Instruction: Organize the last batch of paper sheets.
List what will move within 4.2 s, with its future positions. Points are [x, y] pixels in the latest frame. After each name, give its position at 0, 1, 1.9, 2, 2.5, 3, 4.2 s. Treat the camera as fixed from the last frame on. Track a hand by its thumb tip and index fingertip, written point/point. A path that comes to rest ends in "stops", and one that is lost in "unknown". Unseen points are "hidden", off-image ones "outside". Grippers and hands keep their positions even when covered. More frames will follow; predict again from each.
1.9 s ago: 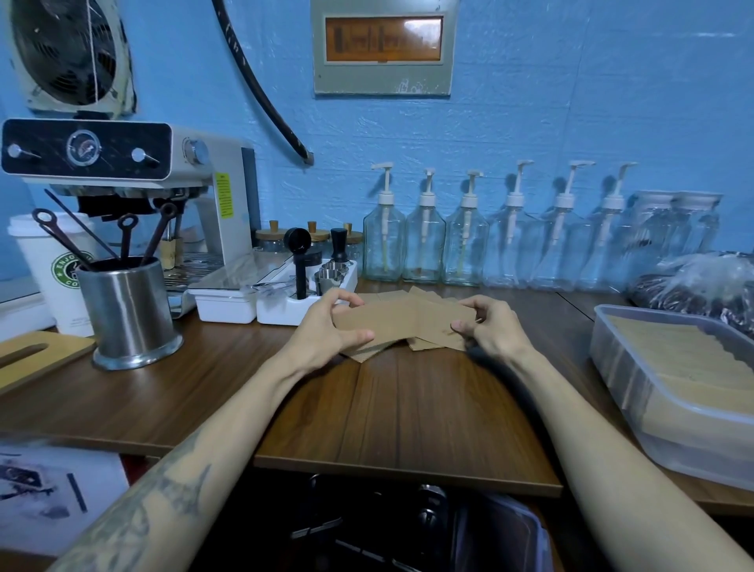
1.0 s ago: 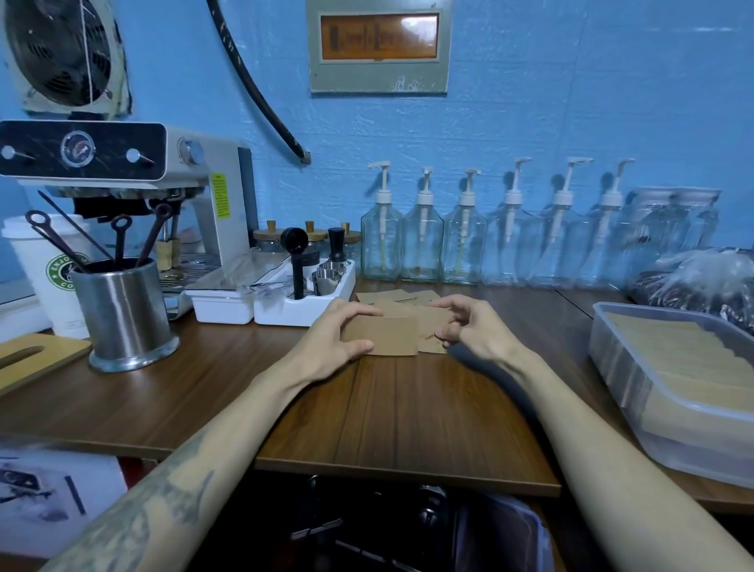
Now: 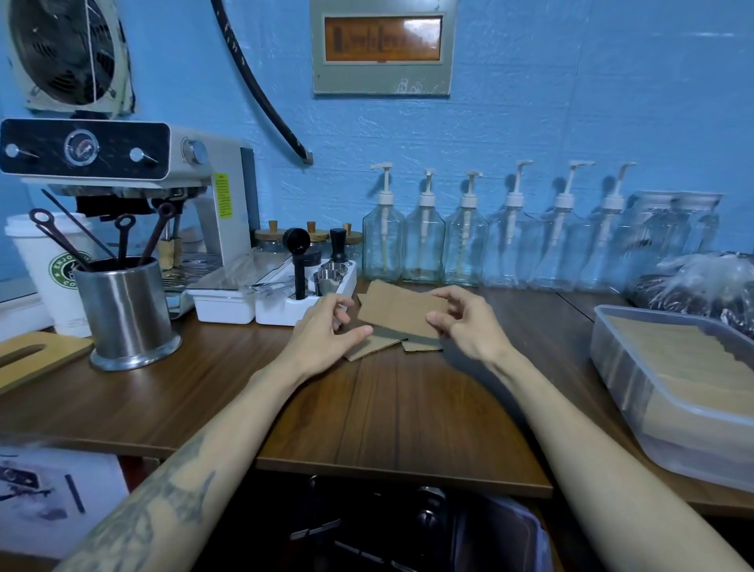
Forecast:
stack of brown paper sheets: [402, 310] [422, 309] [388, 336] [388, 337] [384, 339] [345, 330] [349, 331]
brown paper sheet: [373, 343] [362, 315] hidden hidden hidden hidden hidden
brown paper sheet: hidden hidden hidden hidden hidden [426, 315] [424, 340]
left hand: [371, 326]/[355, 304] [350, 297]/[333, 276] [378, 345]/[363, 293] [379, 342]/[375, 297] [375, 339]/[376, 321] [335, 331]/[335, 315] [338, 332]/[336, 316]
right hand: [430, 315]/[427, 298] [446, 317]/[446, 300] [432, 338]/[405, 314] [420, 333]/[400, 313] [409, 340]/[399, 320] [422, 329]/[416, 327] [424, 336]/[423, 315]

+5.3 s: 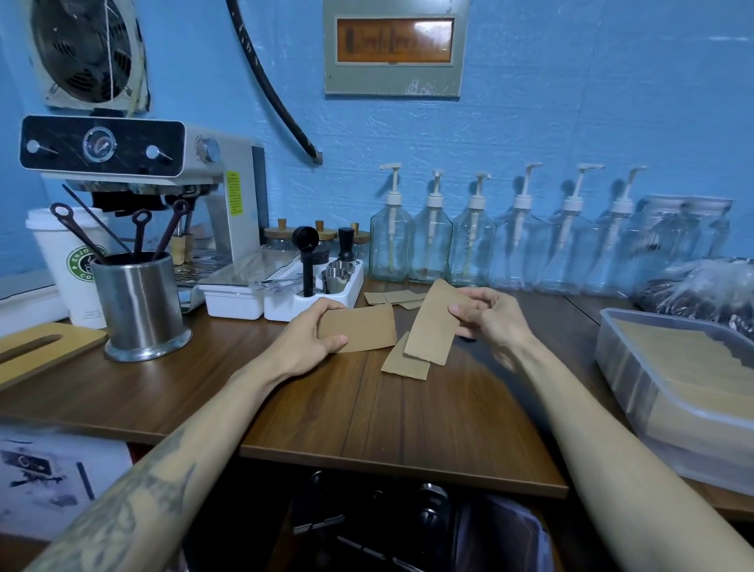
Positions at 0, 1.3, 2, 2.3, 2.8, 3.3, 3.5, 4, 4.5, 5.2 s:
brown paper sheet: [405, 362] [405, 362] [405, 362] [396, 371] [398, 353] [383, 335] [393, 310] [394, 323] hidden hidden
left hand: [346, 338]/[346, 313] [355, 337]/[347, 320] [351, 332]/[343, 324] [346, 326]/[339, 318] [344, 327]/[335, 319] [347, 330]/[335, 318] [348, 336]/[338, 313] [362, 345]/[342, 320] [355, 339]/[344, 322] [354, 330]/[345, 321]
right hand: [452, 310]/[456, 297] [389, 329]/[387, 286] [387, 335]/[383, 313] [410, 357]/[412, 326] [410, 368]/[424, 332] [405, 326]/[405, 317] [416, 317]/[416, 279] [409, 318]/[422, 316] [391, 334]/[393, 287] [415, 308]/[411, 306]

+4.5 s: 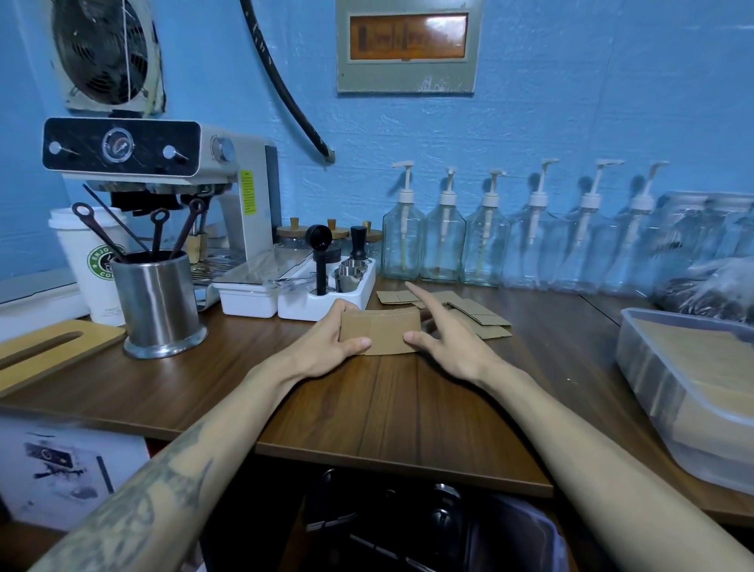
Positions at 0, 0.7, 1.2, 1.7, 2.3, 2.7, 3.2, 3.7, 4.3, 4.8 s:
brown paper sheet: [475, 310] [463, 312] [455, 312] [448, 321] [450, 305] [428, 302] hidden hidden hidden hidden
brown paper sheet: [491, 331] [491, 331] [491, 331] [491, 331] [491, 331] [491, 331] [491, 331] [491, 331] [461, 317] [453, 317]
left hand: [369, 338]/[358, 321] [368, 329]/[358, 320] [366, 327]/[356, 317] [366, 328]/[356, 319] [366, 331]/[356, 319] [365, 318]/[355, 320] [372, 339]/[359, 318] stops
right hand: [405, 333]/[407, 285] [429, 307]/[425, 305] [454, 332]/[461, 331] [450, 338]/[459, 320] [462, 295]/[462, 290] [440, 306]/[446, 275] [412, 330]/[430, 352] [409, 333]/[399, 308] [459, 313]/[469, 306] [463, 342]/[471, 310]

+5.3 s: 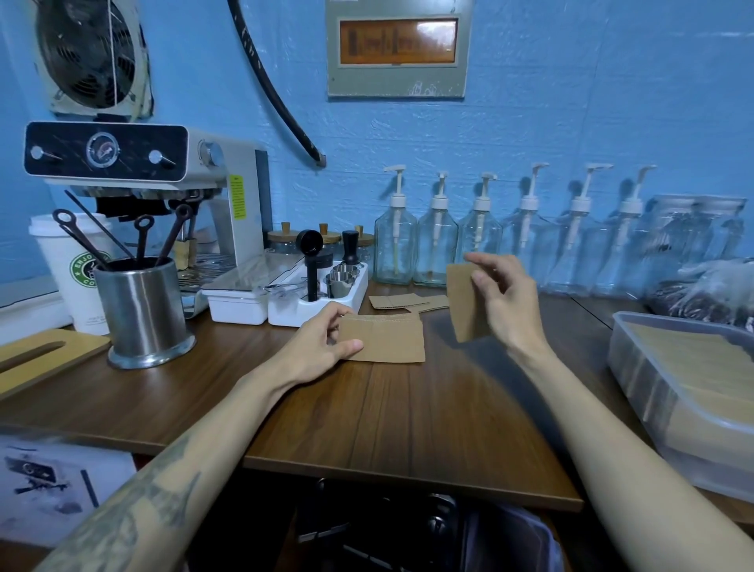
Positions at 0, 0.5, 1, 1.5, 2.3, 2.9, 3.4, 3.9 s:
stack of brown paper sheets: [382, 337] [366, 334] [376, 338] [375, 339] [369, 332] [359, 325] stops
brown paper sheet: [469, 302] [404, 345] hidden hidden hidden hidden hidden hidden
brown paper sheet: [395, 301] [395, 301] [395, 301] [395, 301] [395, 301] [397, 302] [417, 304] [432, 308]
left hand: [363, 344]/[358, 322] [361, 354]/[355, 324] [370, 345]/[363, 320] [368, 338]/[360, 319] [355, 328]/[349, 318] [345, 320]/[337, 310] stops
right hand: [477, 269]/[468, 254] [406, 345]/[400, 297] [384, 354]/[403, 289] [384, 353]/[389, 318] [434, 309]/[417, 306] [410, 316]/[407, 307] [430, 312]/[434, 303] [440, 328]/[441, 303]

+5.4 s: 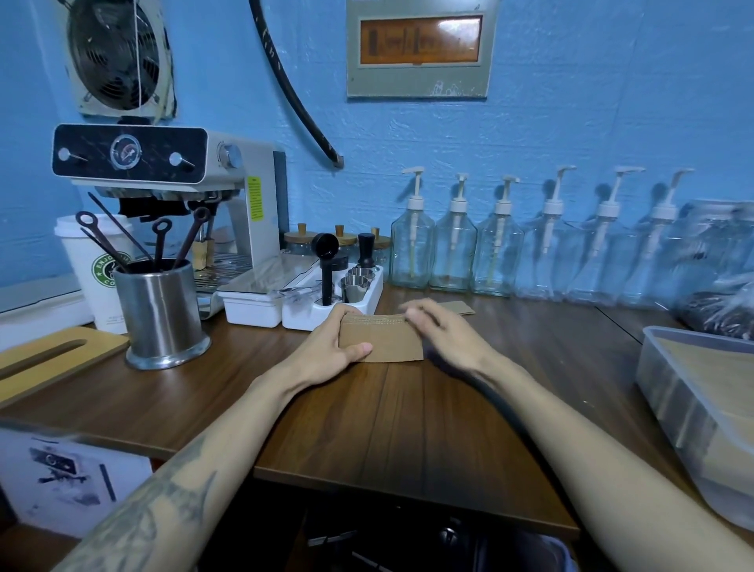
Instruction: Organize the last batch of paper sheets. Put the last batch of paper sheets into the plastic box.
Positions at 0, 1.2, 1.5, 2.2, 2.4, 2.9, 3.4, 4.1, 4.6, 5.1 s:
stack of brown paper sheets: [382, 337] [380, 335] [381, 336] [385, 347] [387, 337] [385, 342] [384, 344] [385, 345] [426, 347] [666, 323]
brown paper sheet: [455, 308] [437, 323] [449, 336] [404, 323] hidden hidden hidden hidden hidden hidden
left hand: [372, 344]/[363, 321] [372, 341]/[360, 319] [373, 344]/[361, 322] [364, 321]/[362, 320] [372, 322]/[364, 321] [380, 345]/[370, 315] [382, 339]/[377, 295] [381, 346]/[380, 319] [404, 349]/[390, 306] [578, 385]/[553, 330]
right hand: [406, 313]/[400, 308] [432, 325]/[437, 313] [439, 350]/[453, 323] [431, 311]/[429, 297] [411, 332]/[423, 333] [396, 340]/[400, 305] [395, 343]/[403, 302] [390, 344]/[392, 319] [434, 346]/[437, 328] [687, 325]/[696, 308]

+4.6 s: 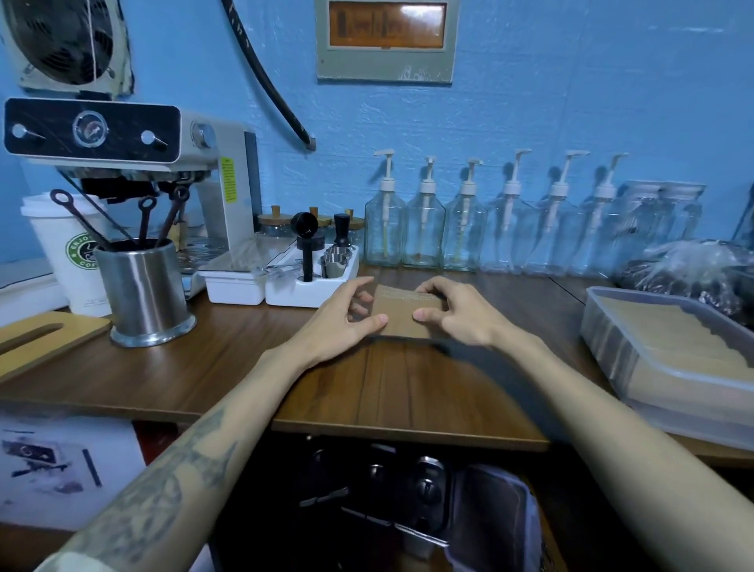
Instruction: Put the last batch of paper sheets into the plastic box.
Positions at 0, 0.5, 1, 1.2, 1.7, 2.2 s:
stack of brown paper sheets: [406, 313] [603, 277] [741, 337] [726, 346] [707, 383] [705, 395]
left hand: [387, 315]/[372, 278] [536, 334]/[515, 291] [628, 355]/[637, 320] [617, 357]/[635, 324] [614, 361]/[636, 324] [612, 355]/[622, 324]
right hand: [413, 311]/[415, 296] [618, 277]/[625, 264] outside [747, 338]/[739, 330] [724, 388]/[720, 380] [732, 360]/[719, 368]

